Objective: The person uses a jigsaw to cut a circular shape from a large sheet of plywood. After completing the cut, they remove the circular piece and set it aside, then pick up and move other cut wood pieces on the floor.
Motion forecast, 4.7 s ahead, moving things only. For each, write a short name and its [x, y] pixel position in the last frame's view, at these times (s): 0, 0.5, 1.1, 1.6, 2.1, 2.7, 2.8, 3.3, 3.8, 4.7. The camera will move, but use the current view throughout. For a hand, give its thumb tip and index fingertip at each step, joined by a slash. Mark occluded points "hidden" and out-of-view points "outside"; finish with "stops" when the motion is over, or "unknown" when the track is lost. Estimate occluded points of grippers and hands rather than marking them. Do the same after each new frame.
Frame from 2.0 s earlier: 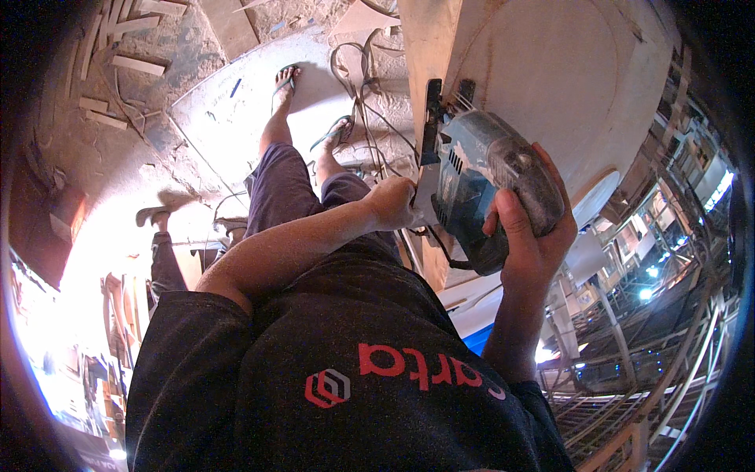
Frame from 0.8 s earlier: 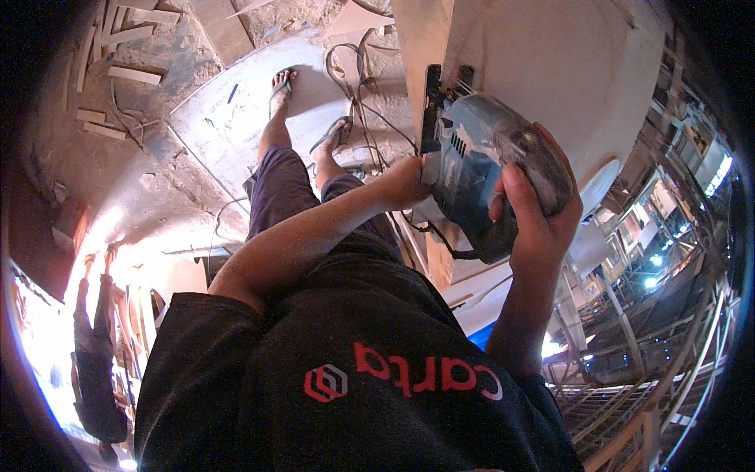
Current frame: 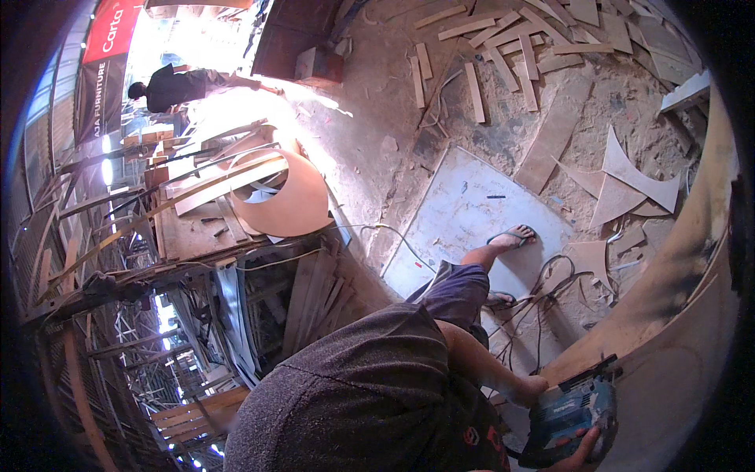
teal electric jigsaw: [571, 420] [574, 414] [573, 416] [574, 415] [591, 414] [595, 412] [596, 411] [599, 411] [589, 410] [568, 430]
plywood sheet with circular cutout: [667, 389] [670, 379] [670, 381] [667, 380] [643, 398] [642, 397] [642, 397] [641, 398] [645, 402] [641, 405]
brown plywood disc: [667, 395] [671, 385] [670, 389] [667, 382] [639, 398] [637, 398] [637, 398] [637, 400] [642, 403] [644, 387]
left hand: [534, 410]/[538, 402] [536, 408]/[540, 403] [538, 410]/[541, 407] [521, 413]/[533, 415] [508, 402]/[524, 409] [509, 401]/[522, 408] [509, 401]/[522, 409] [504, 407]/[516, 412] [508, 406]/[515, 409] [516, 394]/[519, 398]
right hand: [596, 426]/[608, 422] [596, 426]/[595, 424] [597, 431]/[593, 428] [581, 439]/[596, 430] [582, 426]/[605, 421] [582, 428]/[606, 422] [582, 429]/[605, 423] [584, 428]/[607, 424] [590, 425]/[610, 422] [580, 430]/[604, 423]

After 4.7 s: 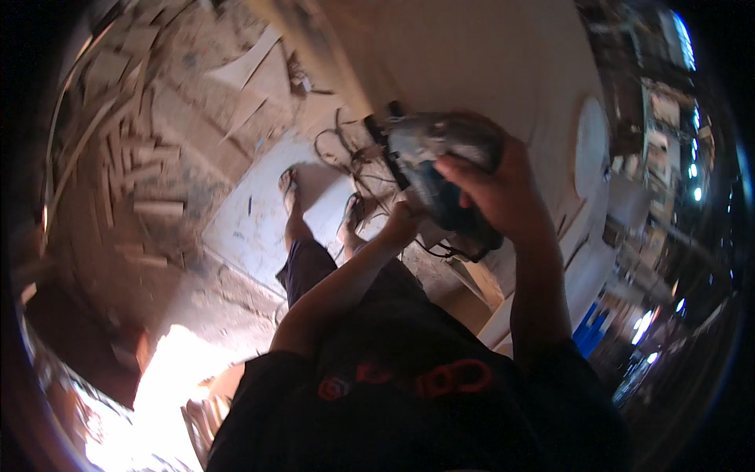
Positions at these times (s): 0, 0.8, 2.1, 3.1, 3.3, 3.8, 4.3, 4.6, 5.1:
teal electric jigsaw: [442, 177] [552, 251] hidden [535, 235] stops
plywood sheet with circular cutout: [454, 59] [419, 73] [445, 93] [103, 197] stops
brown plywood disc: [454, 53] [454, 79] [461, 79] [461, 79] [461, 79] [463, 87] [507, 78] [526, 36] [546, 7]
left hand: [429, 216]/[436, 210] [421, 202]/[410, 175] [448, 267]/[441, 229] [131, 284]/[141, 280] [205, 213]/[209, 211] [349, 103]/[350, 105] [388, 60]/[397, 44] [362, 30]/[386, 16] outside
right hand: [442, 161]/[449, 118] [580, 263]/[572, 255] [561, 148]/[551, 129] [225, 242]/[239, 223] outside [622, 436]/[636, 438] [450, 242]/[458, 228] [385, 276]/[394, 268] [463, 246]/[468, 235]

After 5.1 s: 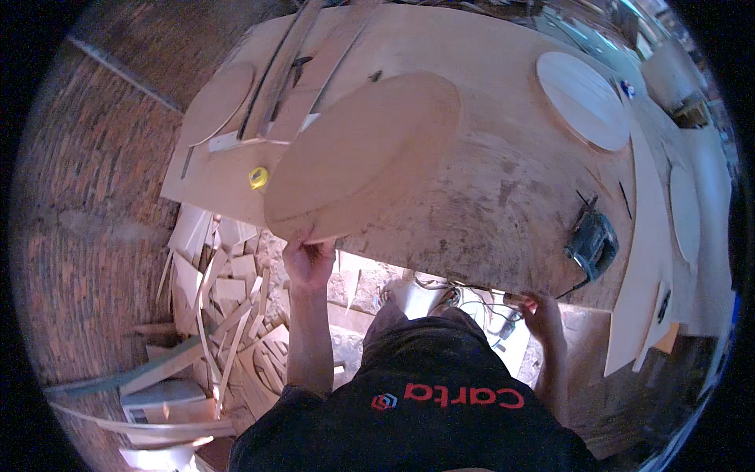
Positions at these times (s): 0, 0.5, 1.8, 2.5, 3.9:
brown plywood disc: [363, 156] [350, 172] [223, 108] [223, 108] hidden
left hand: [305, 228]/[309, 206] [299, 221]/[305, 201] [235, 149]/[239, 145] [385, 259]/[390, 263] [503, 387]/[485, 376]
right hand: [522, 306]/[523, 295] [513, 292]/[513, 281] [415, 383]/[423, 388] [426, 386]/[429, 388] [445, 466]/[443, 468]

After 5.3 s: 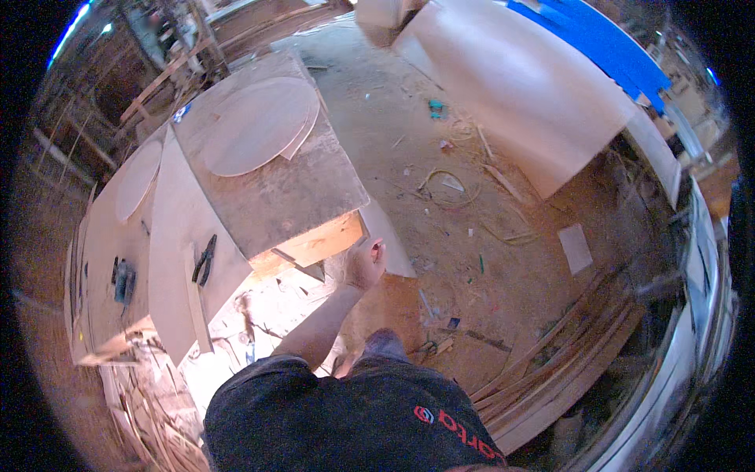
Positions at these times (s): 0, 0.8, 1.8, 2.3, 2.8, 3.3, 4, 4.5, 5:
left hand: [383, 247]/[380, 242] [422, 158]/[418, 153] [451, 239]/[446, 243] [434, 227]/[432, 233] [446, 209]/[453, 216] [430, 245]/[431, 250] [386, 259]/[380, 268] [400, 260]/[392, 270] [358, 263]/[352, 275]
right hand: [534, 410]/[533, 408] [554, 221]/[556, 222] [490, 169]/[488, 169] [450, 141]/[449, 140] [378, 114]/[379, 115] [419, 128]/[414, 126] [442, 145]/[439, 145] [337, 110]/[332, 103] [292, 114]/[292, 103]

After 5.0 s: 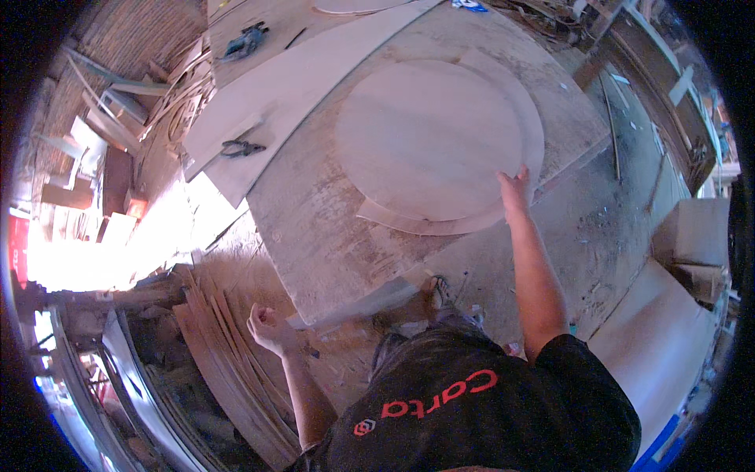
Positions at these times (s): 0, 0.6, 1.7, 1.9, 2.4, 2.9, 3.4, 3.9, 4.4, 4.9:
pale plywood disc: [429, 142] [433, 149] [377, 280] [378, 272] [325, 254] [323, 258] [400, 171] stops
black pliers: [242, 149] [242, 149] [242, 149] [242, 149] [242, 149] [242, 149] [242, 149] [247, 153] [283, 210] [274, 204]
narrow plywood strip: [221, 150] [221, 150] [221, 150] [221, 150] [221, 150] [221, 150] [221, 150] [234, 141] [233, 96] [337, 225]
left hand: [271, 306]/[260, 301] [350, 180]/[347, 183] [233, 344]/[235, 338] [232, 354]/[233, 350] [202, 326]/[201, 322] [177, 237]/[172, 229] [207, 191]/[200, 172] [222, 172]/[227, 151] [222, 135]/[229, 118] [257, 192]/[272, 161]
right hand: [497, 172]/[522, 163] [499, 149]/[516, 143] [462, 352]/[458, 345] [453, 345]/[453, 332] [379, 332]/[389, 318] [370, 341]/[378, 329] [386, 261]/[390, 256] [270, 173]/[277, 152] [293, 226]/[313, 219] [338, 239]/[368, 240]

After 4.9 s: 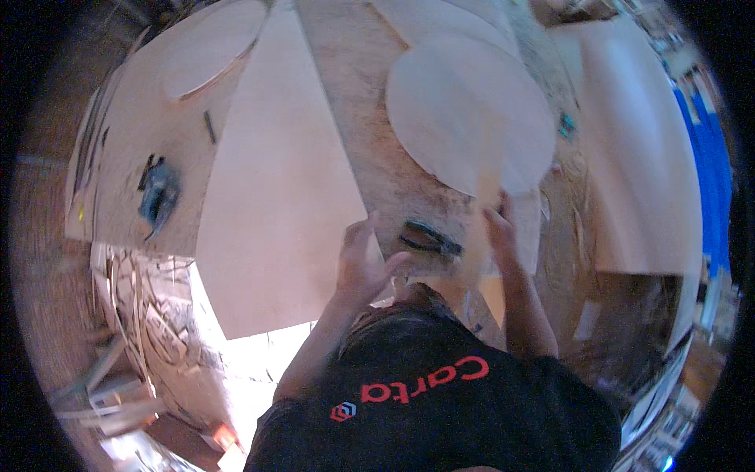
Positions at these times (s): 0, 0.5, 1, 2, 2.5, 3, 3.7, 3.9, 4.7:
narrow plywood strip: [484, 195] [504, 229] [515, 230] [515, 230] [515, 230] [515, 230] hidden hidden hidden
large tapered plywood sheet: [281, 195] [281, 195] [281, 217] [313, 197] [335, 186] [249, 233] hidden hidden hidden
left hand: [399, 258]/[372, 223] [229, 308]/[211, 320] [230, 282]/[232, 291] [250, 272]/[253, 280] [270, 297]/[267, 292] [251, 396]/[261, 404] [196, 350]/[206, 359] [184, 343]/[190, 352] [172, 349]/[169, 356]
right hand: [483, 208]/[491, 187] [532, 235]/[530, 219] [435, 284]/[437, 262] [455, 265]/[472, 240] [435, 259]/[448, 237] [260, 316]/[259, 304] [215, 269]/[217, 266] [187, 260]/[191, 254] [175, 240]/[182, 247]

